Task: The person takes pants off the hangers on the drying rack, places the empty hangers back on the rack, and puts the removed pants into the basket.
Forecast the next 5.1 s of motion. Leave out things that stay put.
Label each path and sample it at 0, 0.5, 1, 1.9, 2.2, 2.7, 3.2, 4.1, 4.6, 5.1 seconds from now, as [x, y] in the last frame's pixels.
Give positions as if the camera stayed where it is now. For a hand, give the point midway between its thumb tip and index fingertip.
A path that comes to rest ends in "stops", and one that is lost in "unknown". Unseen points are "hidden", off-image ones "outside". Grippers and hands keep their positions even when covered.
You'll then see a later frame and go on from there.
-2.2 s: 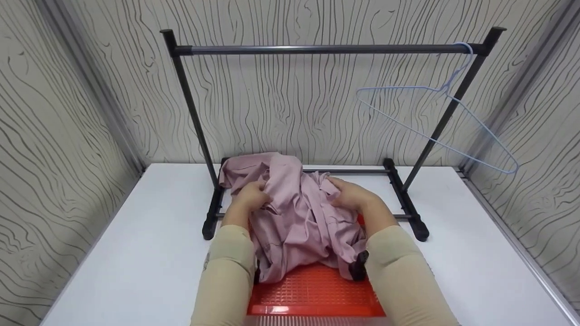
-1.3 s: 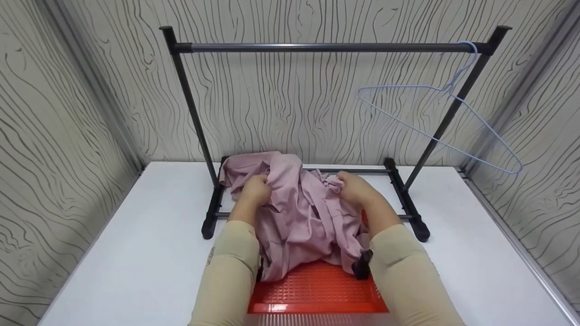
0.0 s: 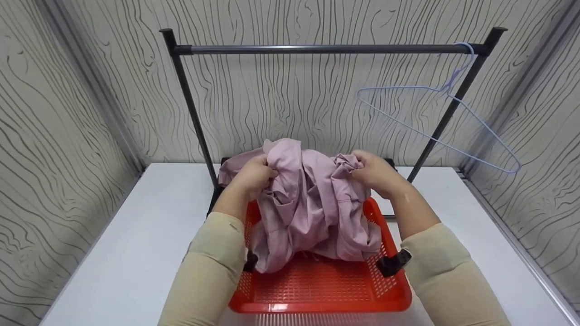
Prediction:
pink pants: [306, 204] [308, 201] [310, 213] [307, 241] stops
left hand: [287, 179] [289, 173] [292, 192] [282, 242] [275, 251] [262, 257] [266, 257] [280, 199] [277, 169] [270, 176]
right hand: [358, 180] [364, 180] [374, 197] [362, 242] [362, 252] [366, 259] [365, 260] [353, 185] [362, 176] [360, 183]

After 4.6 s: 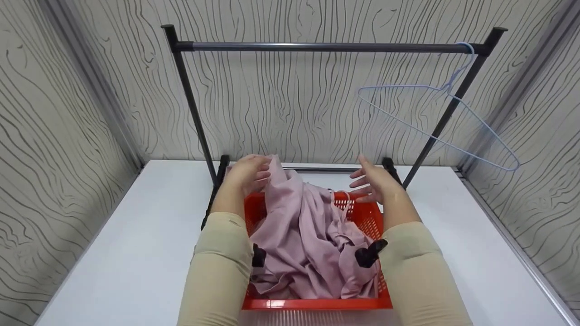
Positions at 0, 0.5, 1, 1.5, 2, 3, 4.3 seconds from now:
pink pants: [303, 239] [303, 239] [303, 239] [301, 236] [301, 236] [301, 233] [318, 214]
left hand: [277, 166] [269, 174] [281, 183] [291, 201] [290, 202] [300, 196] [301, 151]
right hand: [361, 175] [359, 181] [330, 196] [321, 204] [325, 206] [316, 198] [356, 159]

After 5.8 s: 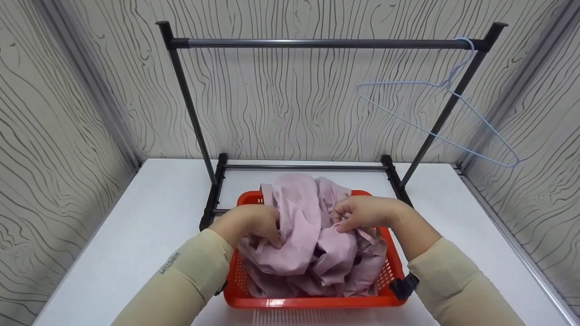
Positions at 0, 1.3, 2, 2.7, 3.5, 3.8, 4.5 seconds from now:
left hand: [286, 249] [278, 282] [282, 229] [277, 172] [283, 195] [278, 207] [286, 185]
right hand: [346, 237] [337, 277] [337, 202] [353, 180] [341, 198] [340, 196] [342, 186]

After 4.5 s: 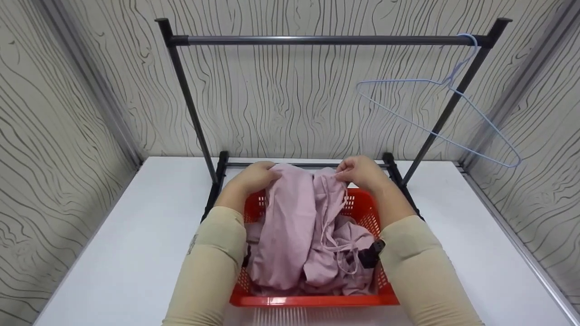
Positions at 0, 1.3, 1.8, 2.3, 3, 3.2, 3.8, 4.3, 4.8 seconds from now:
pink pants: [308, 234] [312, 232] [315, 227] [311, 236] [313, 243] [312, 244] [313, 245] [315, 248] [315, 252]
left hand: [286, 183] [304, 172] [316, 167] [294, 183] [313, 203] [318, 219] [314, 252] [310, 251] [309, 255]
right hand: [343, 184] [340, 174] [345, 174] [347, 185] [351, 204] [343, 199] [336, 236] [329, 233] [327, 243]

